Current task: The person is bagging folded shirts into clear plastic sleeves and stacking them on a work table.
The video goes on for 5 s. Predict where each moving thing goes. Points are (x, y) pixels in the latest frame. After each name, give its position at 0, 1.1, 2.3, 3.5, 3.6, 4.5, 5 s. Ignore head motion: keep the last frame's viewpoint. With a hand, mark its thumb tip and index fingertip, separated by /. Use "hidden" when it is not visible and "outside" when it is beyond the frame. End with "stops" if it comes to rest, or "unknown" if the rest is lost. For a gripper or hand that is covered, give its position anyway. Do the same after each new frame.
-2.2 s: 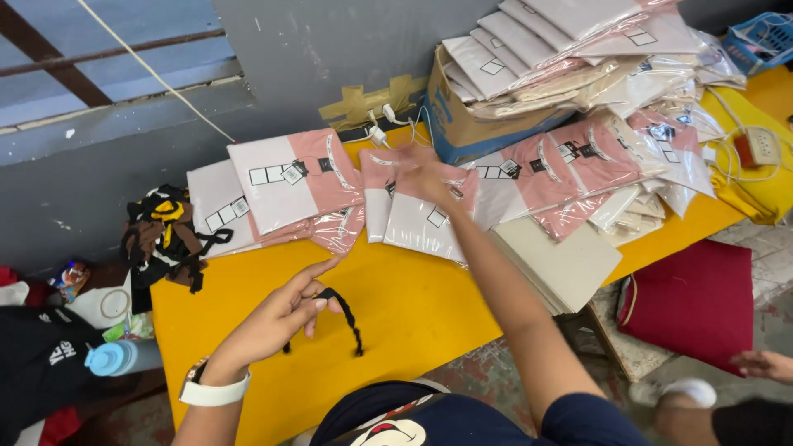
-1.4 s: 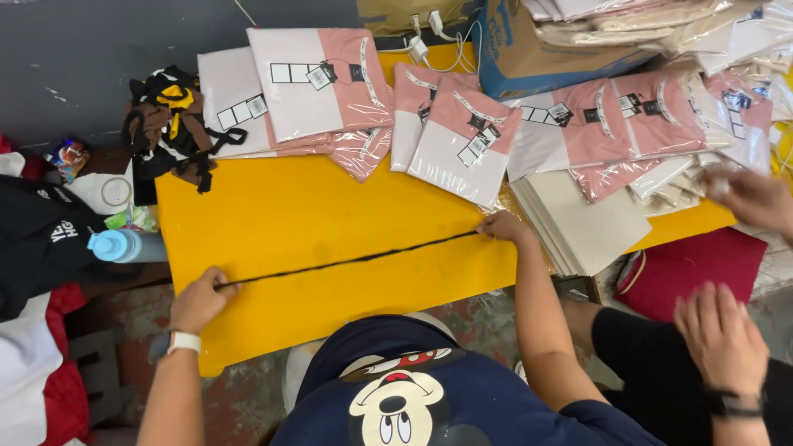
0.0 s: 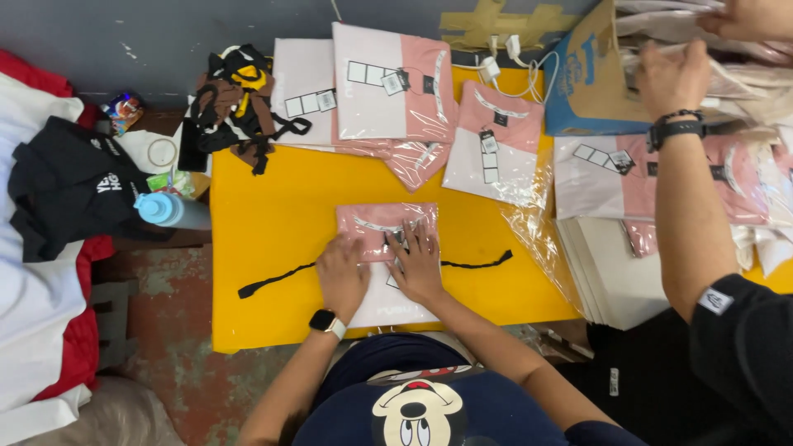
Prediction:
bagged pink and white shirt: (389, 263) (389, 265) (391, 269) (391, 269) (390, 267) (495, 171) (486, 155)
bagged pink and white shirt: (415, 162) (415, 162) (419, 155) (414, 110) (412, 104) (413, 130) (394, 258)
left hand: (365, 261)/(361, 238) (380, 265)/(382, 233) (347, 108)/(366, 125) (359, 135)/(377, 114) (354, 130)/(373, 106) (364, 151)/(380, 130) (399, 288)/(405, 279)
right hand: (388, 261)/(385, 236) (388, 262)/(382, 243) (417, 177)/(430, 175) (427, 216)/(437, 213) (420, 221)/(435, 217) (538, 164)/(581, 144) (435, 220)/(418, 207)

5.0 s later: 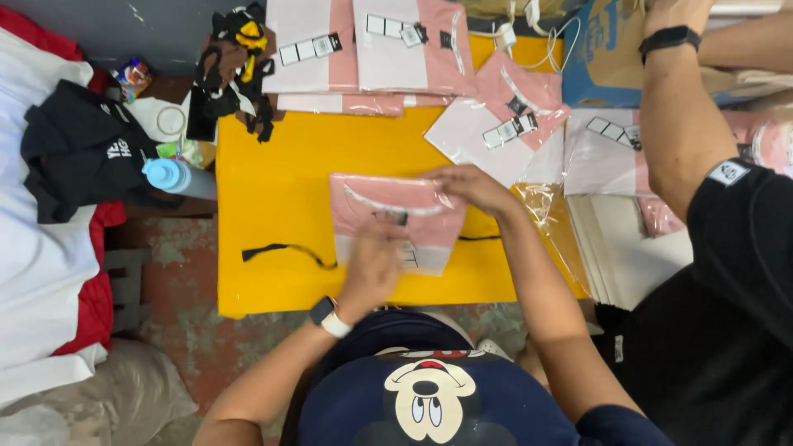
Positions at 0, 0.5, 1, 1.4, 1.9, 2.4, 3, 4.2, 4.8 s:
black fabric strip: (327, 264) (332, 284) (325, 233) (326, 242) (333, 240) (323, 226) stops
bagged pink and white shirt: (413, 43) (413, 43) (413, 43) (413, 43) (413, 43) (413, 43) (413, 43) (402, 99) (394, 234)
left hand: (400, 252)/(406, 243) (329, 284)/(327, 285) (296, 223)/(296, 219) (289, 237)/(289, 238) (319, 224)/(315, 214) (389, 233)/(380, 201) (388, 226)/(390, 196) (286, 176)/(313, 169) (360, 239)/(342, 215)
right hand: (439, 186)/(422, 173) (419, 238)/(435, 226) (426, 233)/(441, 224) (468, 229)/(470, 228) (488, 214)/(492, 201) (401, 226)/(404, 198) (393, 225)/(388, 197) (461, 118)/(471, 112) (442, 233)/(453, 223)

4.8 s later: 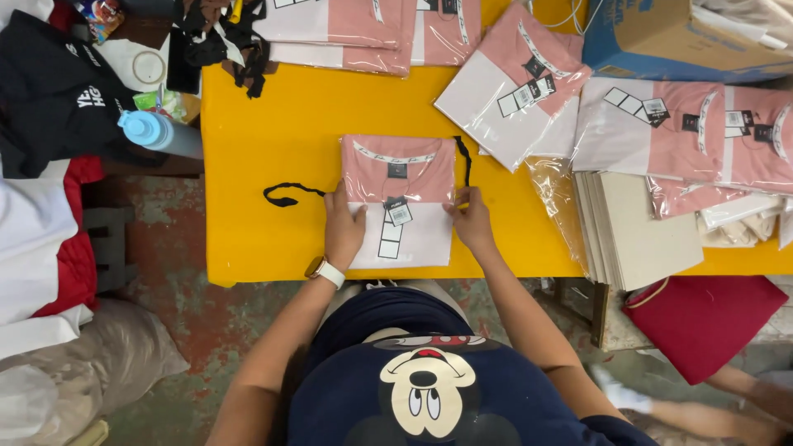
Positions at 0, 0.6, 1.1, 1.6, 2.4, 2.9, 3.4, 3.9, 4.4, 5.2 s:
bagged pink and white shirt: (330, 21) (330, 21) (330, 21) (330, 21) (330, 21) outside (402, 206) (400, 203) (401, 197) (401, 188)
left hand: (361, 206)/(342, 180) (400, 205)/(398, 173) (401, 200)/(398, 167) (399, 200)/(397, 166) (399, 204)/(393, 170) (324, 148)/(329, 150) (371, 207)/(353, 187) (370, 210)/(345, 186) (396, 198)/(396, 164) (395, 200)/(397, 161)
right hand: (447, 203)/(459, 193) (403, 194)/(399, 164) (401, 191)/(399, 160) (400, 190)/(399, 161) (404, 150)/(413, 133) outside (449, 156)/(459, 145) (441, 198)/(459, 180) (416, 192)/(413, 160) (411, 191)/(411, 158)

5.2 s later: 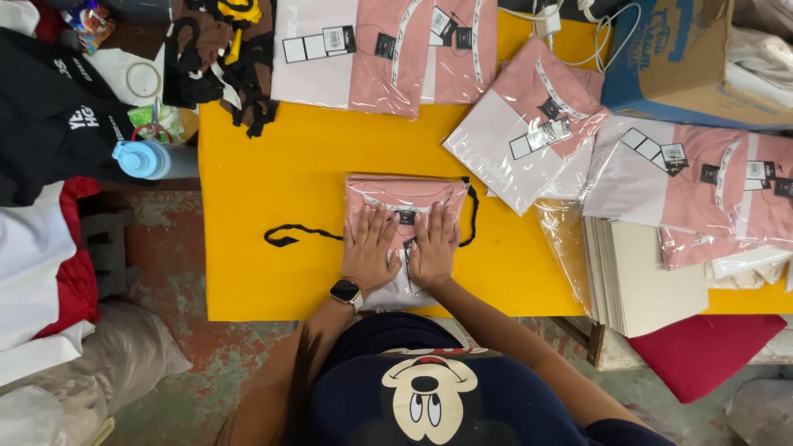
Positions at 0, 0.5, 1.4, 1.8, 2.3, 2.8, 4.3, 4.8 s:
bagged pink and white shirt: (403, 242) (402, 262) (402, 249) (403, 264) (403, 266) (401, 249) (407, 326) (412, 269)
bagged pink and white shirt: (349, 52) (349, 52) (349, 52) (349, 52) (349, 52) (349, 52) (436, 222) (565, 160)
left hand: (396, 251)/(399, 214) (396, 251)/(399, 216) (401, 259)/(397, 220) (403, 265)/(399, 225) (375, 277)/(391, 228) (380, 242)/(393, 215) (385, 258)/(373, 215) (402, 265)/(396, 229)
right hand: (413, 242)/(414, 211) (415, 244)/(413, 213) (411, 238)/(412, 209) (412, 243)/(412, 213) (420, 281)/(410, 217) (420, 271)/(409, 208) (536, 210)/(524, 185) (600, 189)/(667, 179)

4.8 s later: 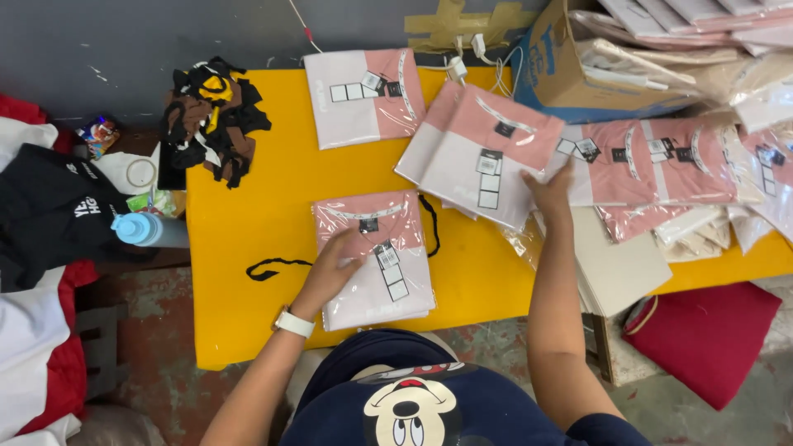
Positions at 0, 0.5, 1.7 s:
bagged pink and white shirt: (364, 97) (372, 80) (399, 272)
left hand: (364, 253)/(356, 226) (377, 284)/(365, 244) (372, 270)/(359, 233)
right hand: (523, 171)/(574, 153) (374, 104)/(369, 116) (384, 245)/(388, 214)

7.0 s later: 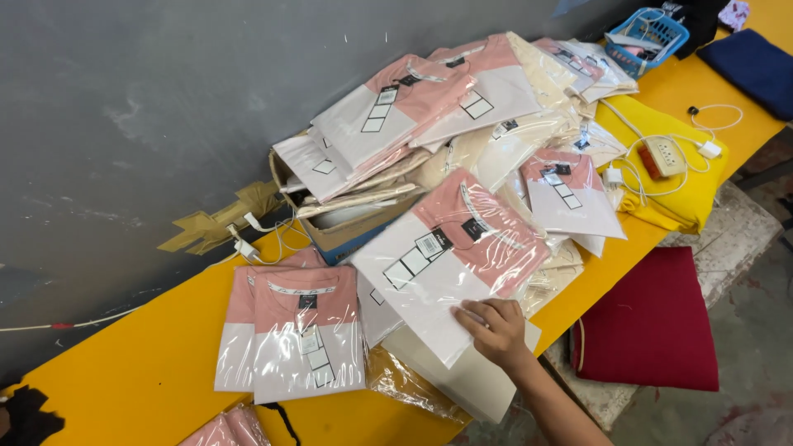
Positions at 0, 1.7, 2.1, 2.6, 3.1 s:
bagged pink and white shirt: (226, 431) (226, 431) outside outside outside
bagged pink and white shirt: (451, 260) (452, 228) stops
bagged pink and white shirt: (570, 196) (606, 176) (627, 216) (458, 243) (458, 243)
right hand: (475, 310)/(449, 307) (640, 203)/(670, 209) (629, 273)/(650, 268) (387, 362)/(392, 351) outside

